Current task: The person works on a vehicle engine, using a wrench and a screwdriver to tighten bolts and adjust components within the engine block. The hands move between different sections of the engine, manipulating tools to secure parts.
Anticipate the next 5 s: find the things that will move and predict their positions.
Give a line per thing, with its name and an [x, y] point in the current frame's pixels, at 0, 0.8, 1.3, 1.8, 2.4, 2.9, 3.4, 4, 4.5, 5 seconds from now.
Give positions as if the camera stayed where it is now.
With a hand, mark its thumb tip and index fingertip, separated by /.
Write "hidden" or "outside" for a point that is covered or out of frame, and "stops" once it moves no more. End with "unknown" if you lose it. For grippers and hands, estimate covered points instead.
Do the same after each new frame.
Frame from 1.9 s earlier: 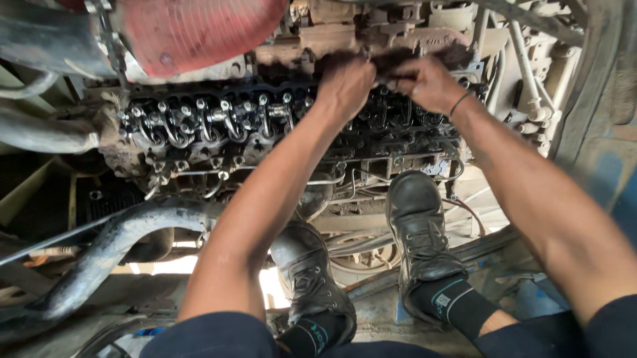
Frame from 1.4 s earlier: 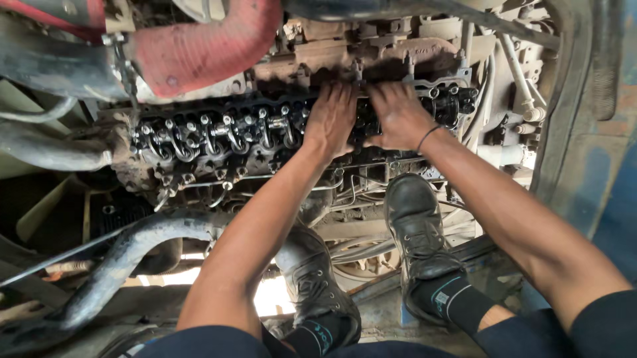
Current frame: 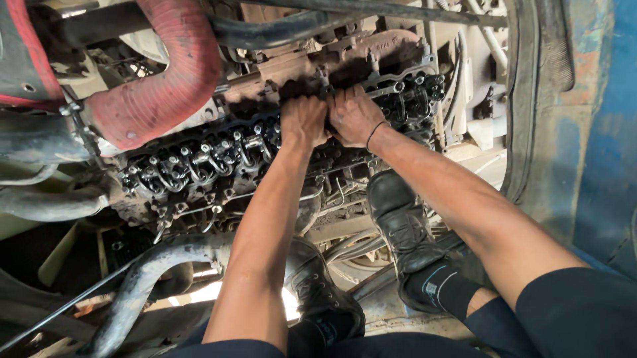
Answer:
silver ring wrench: [378, 92] [374, 97] [356, 105] [356, 104] [368, 117] [359, 106] [356, 86] [357, 105] [379, 78] [374, 75]
left hand: [318, 137]/[314, 124] [316, 126]/[319, 129] [330, 124]/[320, 130] [334, 124]/[321, 130] [363, 152]/[346, 161] [335, 126]/[321, 132] [326, 94]/[316, 92] [327, 123]/[320, 127] [345, 77]/[337, 83] [342, 67]/[338, 59]
right hand: [335, 134]/[341, 106] [336, 129]/[336, 109] [393, 98]/[391, 78] [394, 92]/[391, 77] [403, 94]/[395, 78] [402, 80]/[397, 73] [401, 81]/[400, 77] [406, 79]/[396, 79] [426, 67]/[420, 65] [420, 79]/[418, 77]

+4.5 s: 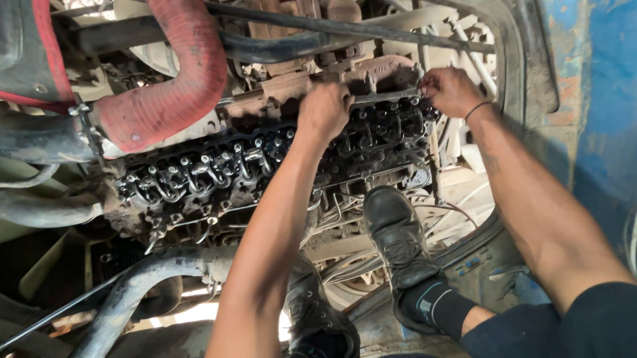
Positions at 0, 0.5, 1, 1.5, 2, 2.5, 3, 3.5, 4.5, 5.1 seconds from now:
silver ring wrench: [380, 96] [376, 93] [373, 93] hidden hidden hidden hidden hidden [373, 145] [384, 120]
left hand: [349, 96]/[341, 100] [345, 85]/[342, 78] [348, 102]/[324, 81] [330, 133]/[334, 73] [330, 125]/[335, 73] [338, 105]/[344, 68] [328, 132]/[340, 80] [339, 123]/[341, 111] [357, 163]/[354, 152] [352, 153]/[350, 142]
right hand: [424, 88]/[419, 86] [418, 99]/[416, 97] [417, 101]/[414, 99] [349, 126]/[348, 78] [355, 134]/[355, 79] [359, 123]/[356, 74] [360, 120]/[357, 80] [361, 123]/[354, 96] [383, 155]/[375, 122] outside

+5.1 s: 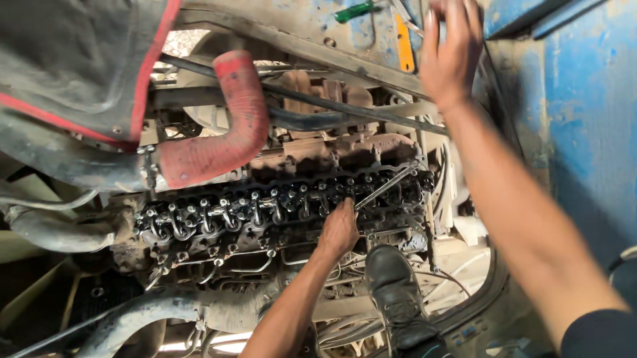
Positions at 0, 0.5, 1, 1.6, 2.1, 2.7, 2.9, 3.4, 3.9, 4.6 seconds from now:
silver ring wrench: [382, 189] [377, 178] [379, 196] [377, 203] [376, 203] [395, 194] [393, 182] stops
green-handled screwdriver: [358, 11] [370, 33] [385, 63] [466, 167] [459, 167] [464, 167] [465, 167] [457, 166] [455, 164] [444, 171]
left hand: [352, 214]/[351, 204] [356, 209]/[352, 202] [353, 210]/[347, 204] [350, 221]/[343, 215] [348, 223]/[342, 217] [363, 198]/[358, 195] [360, 188]/[355, 186] [362, 182]/[358, 181] stops

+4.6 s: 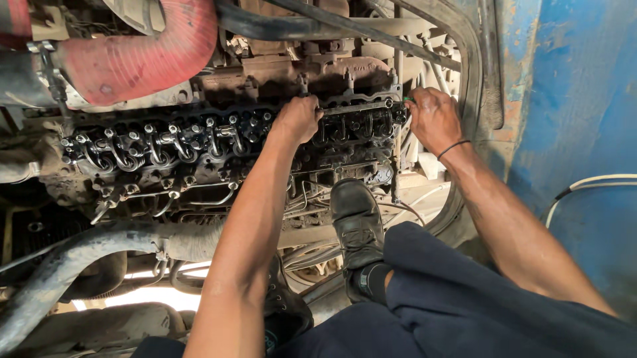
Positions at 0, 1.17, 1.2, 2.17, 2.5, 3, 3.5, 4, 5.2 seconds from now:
silver ring wrench: [354, 108] [356, 110] [356, 110] [335, 143] stops
green-handled screwdriver: [409, 100] [408, 101] [408, 100] [402, 95] [396, 88] outside hidden outside outside
left hand: [321, 114]/[315, 110] [325, 112]/[309, 102] [328, 112]/[313, 101] [400, 110]/[399, 83] [387, 104]/[391, 76] [68, 27]/outside unknown
right hand: [412, 101]/[412, 98] [414, 103]/[411, 96] [414, 103]/[410, 96] [422, 95]/[421, 78] outside [451, 3]/[450, 3] outside [542, 86]/[563, 58] [468, 310]/[464, 290]

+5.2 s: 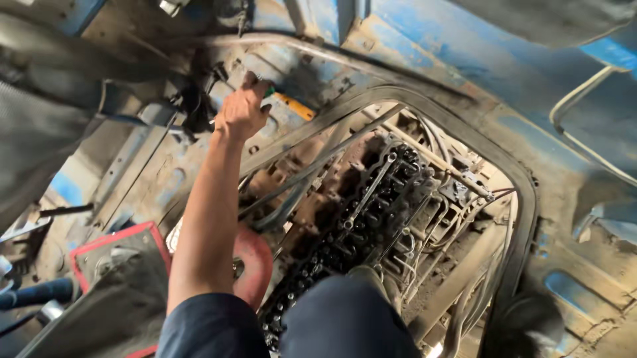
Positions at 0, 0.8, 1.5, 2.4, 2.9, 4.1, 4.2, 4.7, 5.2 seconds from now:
green-handled screwdriver: [267, 91] [285, 88] [317, 185] [343, 170] [356, 133] [368, 126] [367, 125] [367, 126] [378, 129]
left hand: [267, 105]/[268, 85] [302, 98]/[299, 94] [325, 199]/[322, 189] [350, 179]/[349, 173] [362, 138]/[363, 135] [374, 128]/[369, 116] [374, 127]/[367, 115] [374, 128]/[363, 114] [384, 130]/[382, 122]
right hand: [494, 225]/[489, 208] [409, 184]/[409, 160] [444, 159]/[443, 162] [426, 156]/[426, 159] [423, 156]/[427, 158] [426, 156]/[427, 161] stops

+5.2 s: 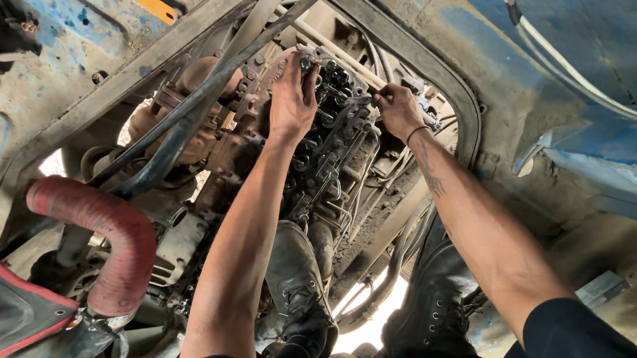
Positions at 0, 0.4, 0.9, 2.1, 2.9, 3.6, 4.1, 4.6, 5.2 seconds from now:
green-handled screwdriver: [305, 65] [307, 67] [311, 67] [317, 65] [322, 68] stops
left hand: [313, 66]/[309, 54] [317, 66]/[310, 50] [323, 65]/[308, 42] [322, 68]/[315, 54] [322, 71]/[313, 42] [323, 76]/[312, 50] [321, 77]/[312, 48] [324, 75]/[316, 48] [324, 75]/[319, 46]

